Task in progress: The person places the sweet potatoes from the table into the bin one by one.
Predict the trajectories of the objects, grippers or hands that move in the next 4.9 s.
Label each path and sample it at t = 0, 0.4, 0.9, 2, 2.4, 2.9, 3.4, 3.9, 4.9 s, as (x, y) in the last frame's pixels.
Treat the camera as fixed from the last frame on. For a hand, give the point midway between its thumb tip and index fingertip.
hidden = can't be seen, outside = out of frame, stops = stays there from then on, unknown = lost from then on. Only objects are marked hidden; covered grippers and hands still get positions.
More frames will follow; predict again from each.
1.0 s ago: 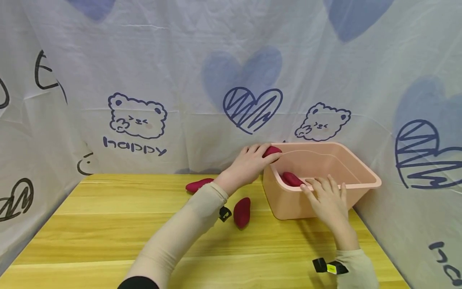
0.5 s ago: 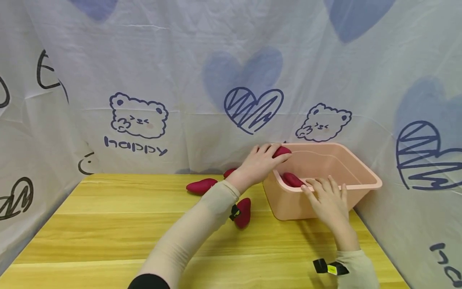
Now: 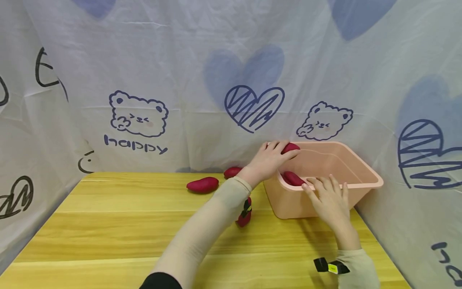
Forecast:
purple-red sweet potato: (286, 149) (293, 151) (295, 153) (289, 172) (287, 179) stops
left hand: (287, 155) (293, 155) (293, 158) (291, 156) (286, 160) (276, 158) (268, 165) (262, 176) (257, 194)

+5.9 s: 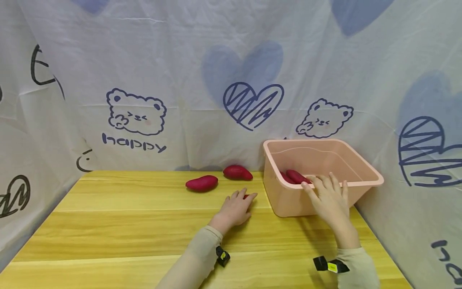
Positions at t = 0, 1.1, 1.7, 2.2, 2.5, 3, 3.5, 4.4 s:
purple-red sweet potato: (243, 206) (242, 203) (241, 197) (241, 192) (241, 187) (242, 181) (244, 174) (254, 161)
left hand: (252, 200) (245, 197) (245, 192) (246, 188) (245, 184) (245, 178) (247, 173) (258, 160)

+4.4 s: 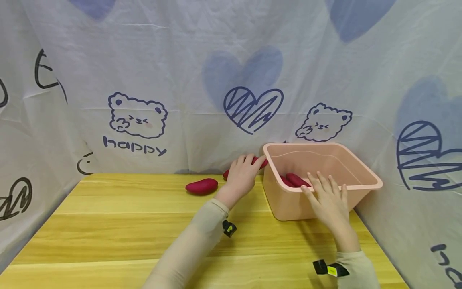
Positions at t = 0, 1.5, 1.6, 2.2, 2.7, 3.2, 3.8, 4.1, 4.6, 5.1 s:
purple-red sweet potato: (254, 164) (280, 149) (281, 149) (294, 148) (298, 151) (297, 155) (287, 180) stops
left hand: (258, 163) (280, 150) (282, 150) (294, 148) (299, 151) (297, 155) (298, 155) (297, 155) (293, 154) (290, 153)

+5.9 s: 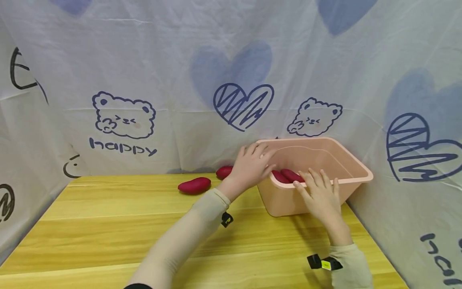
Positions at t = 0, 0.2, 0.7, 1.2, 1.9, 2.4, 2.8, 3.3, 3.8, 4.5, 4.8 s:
left hand: (271, 157) (267, 159) (254, 169) (241, 178) (226, 182) (215, 183) (211, 183) (208, 185) (205, 184) (207, 183) (208, 182)

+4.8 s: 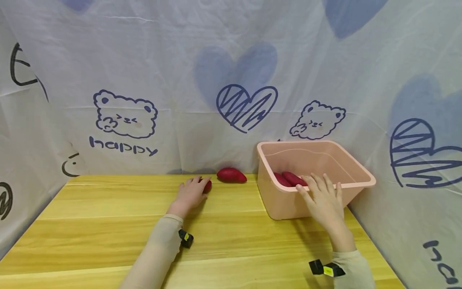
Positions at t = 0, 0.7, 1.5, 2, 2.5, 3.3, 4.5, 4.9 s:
purple-red sweet potato: (197, 186) (196, 184) (196, 179) (199, 173) (204, 167) (215, 158) (235, 146) (245, 143)
left hand: (209, 183) (208, 181) (209, 177) (211, 171) (216, 168) (226, 160) (245, 149) (252, 147)

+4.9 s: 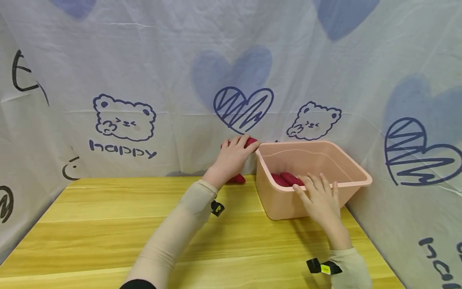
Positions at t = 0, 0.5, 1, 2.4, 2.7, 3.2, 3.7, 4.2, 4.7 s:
purple-red sweet potato: (242, 144) (254, 147) (267, 147) (283, 151) (284, 152) (284, 154) (286, 179) stops
left hand: (250, 148) (265, 149) (274, 149) (289, 155) (289, 155) (289, 155) (290, 154) (287, 154) (282, 156)

